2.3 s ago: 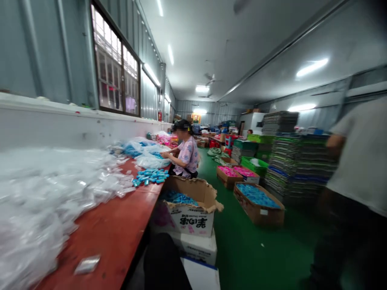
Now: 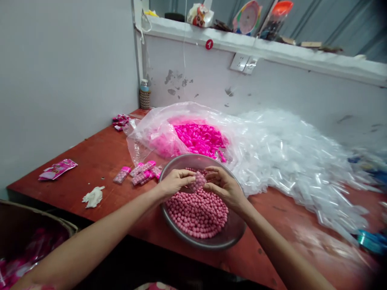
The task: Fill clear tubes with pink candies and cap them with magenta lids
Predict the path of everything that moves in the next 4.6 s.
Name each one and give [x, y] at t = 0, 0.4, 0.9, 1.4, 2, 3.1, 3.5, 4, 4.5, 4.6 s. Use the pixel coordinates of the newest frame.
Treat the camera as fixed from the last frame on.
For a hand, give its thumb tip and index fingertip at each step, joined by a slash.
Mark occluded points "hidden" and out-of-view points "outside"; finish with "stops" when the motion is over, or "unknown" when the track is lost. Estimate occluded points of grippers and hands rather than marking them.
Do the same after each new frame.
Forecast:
clear tubes of pink candies: [198, 180] [204, 184] [201, 180] [195, 172] [192, 169] [194, 182] [190, 175] [196, 181] [196, 175] [186, 169]
magenta lid: hidden hidden hidden hidden [218, 153] [199, 181] [195, 167] [198, 179] [196, 170] [187, 164]
magenta lid: hidden hidden hidden hidden hidden hidden [208, 176] [202, 181] [198, 172] [190, 165]
left hand: [199, 179]/[201, 177] [204, 185]/[207, 181] [202, 181]/[205, 178] [197, 173]/[197, 169] [192, 168]/[194, 168] [197, 182]/[203, 181] [191, 170]/[195, 166] [197, 181]/[203, 173] [194, 174]/[197, 166] [186, 167]/[185, 159]
right hand: [205, 185]/[205, 172] [208, 189]/[207, 184] [207, 185]/[205, 178] [214, 186]/[212, 181] [217, 152]/[219, 153] [201, 184]/[199, 183] [212, 181]/[209, 170] [203, 176]/[195, 173] [204, 168]/[196, 168] [215, 169]/[205, 166]

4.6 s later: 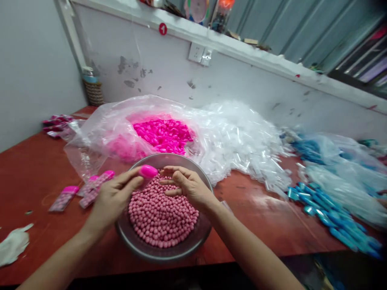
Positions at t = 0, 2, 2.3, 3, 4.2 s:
bunch of clear tubes: hidden [238, 189] [246, 196] [254, 205] [256, 246]
right hand: [175, 173]/[166, 170] [243, 195]/[240, 184] [256, 208]/[256, 192] [268, 222]/[264, 205] [269, 284]/[263, 283]

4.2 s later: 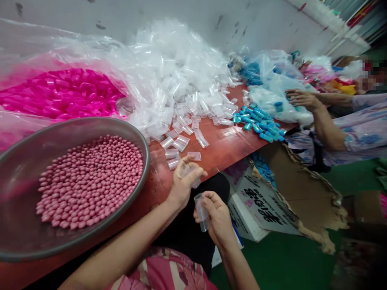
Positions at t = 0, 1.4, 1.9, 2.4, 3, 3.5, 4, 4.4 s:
bunch of clear tubes: [192, 176] [200, 188] [198, 187] [193, 189] [193, 192] [188, 192] [189, 208] [185, 206]
left hand: [202, 170]/[194, 159] [207, 200]/[203, 173] [205, 196]/[201, 174] [197, 194]/[194, 176] [202, 211]/[202, 181] [197, 205]/[196, 174] [173, 201]/[202, 175] [158, 178]/[181, 162]
right hand: [203, 197]/[204, 197] [208, 198]/[209, 191] [201, 197]/[199, 185] [203, 196]/[199, 209] [190, 211]/[187, 189] [196, 208]/[186, 185] [192, 232]/[185, 184] [180, 220]/[181, 189]

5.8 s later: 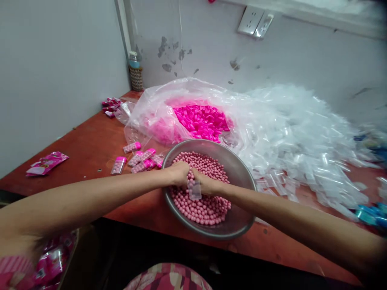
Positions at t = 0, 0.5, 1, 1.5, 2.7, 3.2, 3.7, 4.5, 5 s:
bunch of clear tubes: [193, 184] [196, 162] hidden hidden hidden hidden hidden hidden hidden
clear tubes of pink candies: hidden hidden hidden [199, 180] [205, 173] [198, 166] [196, 168] [196, 164] [195, 169]
magenta lid: hidden hidden hidden hidden hidden hidden hidden [202, 158] [199, 166]
left hand: [187, 189]/[184, 183] [191, 167]/[190, 160] [193, 192]/[193, 182] [189, 186]/[187, 180] [212, 178]/[208, 177] [208, 169]/[204, 169] [203, 162]/[203, 164] [200, 167]/[205, 169] [199, 176]/[201, 180]
right hand: [184, 187]/[183, 175] [193, 169]/[195, 154] [198, 170]/[198, 155] [200, 186]/[202, 181] [214, 178]/[208, 162] [219, 179]/[216, 174] unknown

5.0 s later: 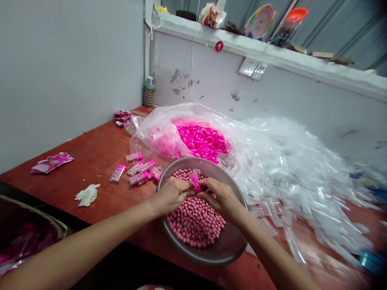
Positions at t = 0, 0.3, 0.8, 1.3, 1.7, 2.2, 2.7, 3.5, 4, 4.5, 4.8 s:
clear tubes of pink candies: [191, 186] [194, 187] [191, 181] [149, 154] [132, 158] stops
magenta lid: [195, 183] [198, 184] [194, 175] [154, 150] [140, 158] stops
clear tubes of pink candies: hidden hidden hidden [196, 181] [194, 179] [202, 181] [203, 185] [195, 174] [194, 175] [200, 177] [196, 180]
magenta lid: hidden hidden hidden hidden hidden hidden hidden [225, 158] [202, 181] [206, 173] [200, 180]
left hand: [194, 193]/[195, 197] [194, 187]/[197, 191] [191, 180]/[193, 184] [154, 154]/[153, 149] [169, 163]/[171, 156] [199, 182]/[204, 180] [200, 184]/[204, 184] [198, 172]/[199, 171] [198, 171]/[198, 170] [200, 179]/[205, 176] [201, 181]/[207, 177]
right hand: [200, 194]/[195, 185] [200, 191]/[191, 173] [185, 190]/[193, 166] [211, 171]/[210, 169] [196, 187]/[196, 179] [204, 189]/[203, 179] [217, 185]/[217, 184] [226, 160]/[226, 163] [204, 185]/[201, 177] [210, 178]/[205, 169] [205, 185]/[200, 180]

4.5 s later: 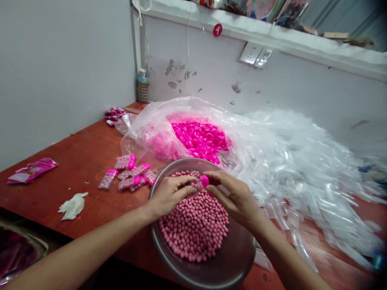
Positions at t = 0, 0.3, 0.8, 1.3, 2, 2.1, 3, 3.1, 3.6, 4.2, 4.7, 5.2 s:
clear tubes of pink candies: [197, 186] [193, 191] [189, 187] [195, 193] [150, 155] [149, 156] [142, 170] stops
magenta lid: [204, 180] [198, 189] [194, 178] [197, 190] [155, 150] hidden hidden hidden hidden hidden hidden hidden
magenta lid: hidden hidden [211, 188] [202, 193] [158, 151] [158, 153] [152, 167] stops
clear tubes of pink candies: hidden hidden hidden hidden hidden hidden [187, 203] [185, 205] [192, 187] [196, 191] [196, 193] [199, 192]
left hand: [198, 189]/[203, 183] [198, 192]/[206, 186] [194, 181]/[199, 175] [198, 193]/[206, 186] [159, 155]/[159, 147] unknown
right hand: [210, 187]/[203, 176] [203, 195]/[197, 189] [214, 192]/[210, 176] [203, 188]/[193, 187] [201, 180]/[202, 180] [198, 183]/[200, 180] [188, 208]/[184, 197] [188, 212]/[185, 205] [196, 190]/[196, 186] [206, 202]/[205, 207] [203, 191]/[195, 182] [218, 152]/[219, 155]

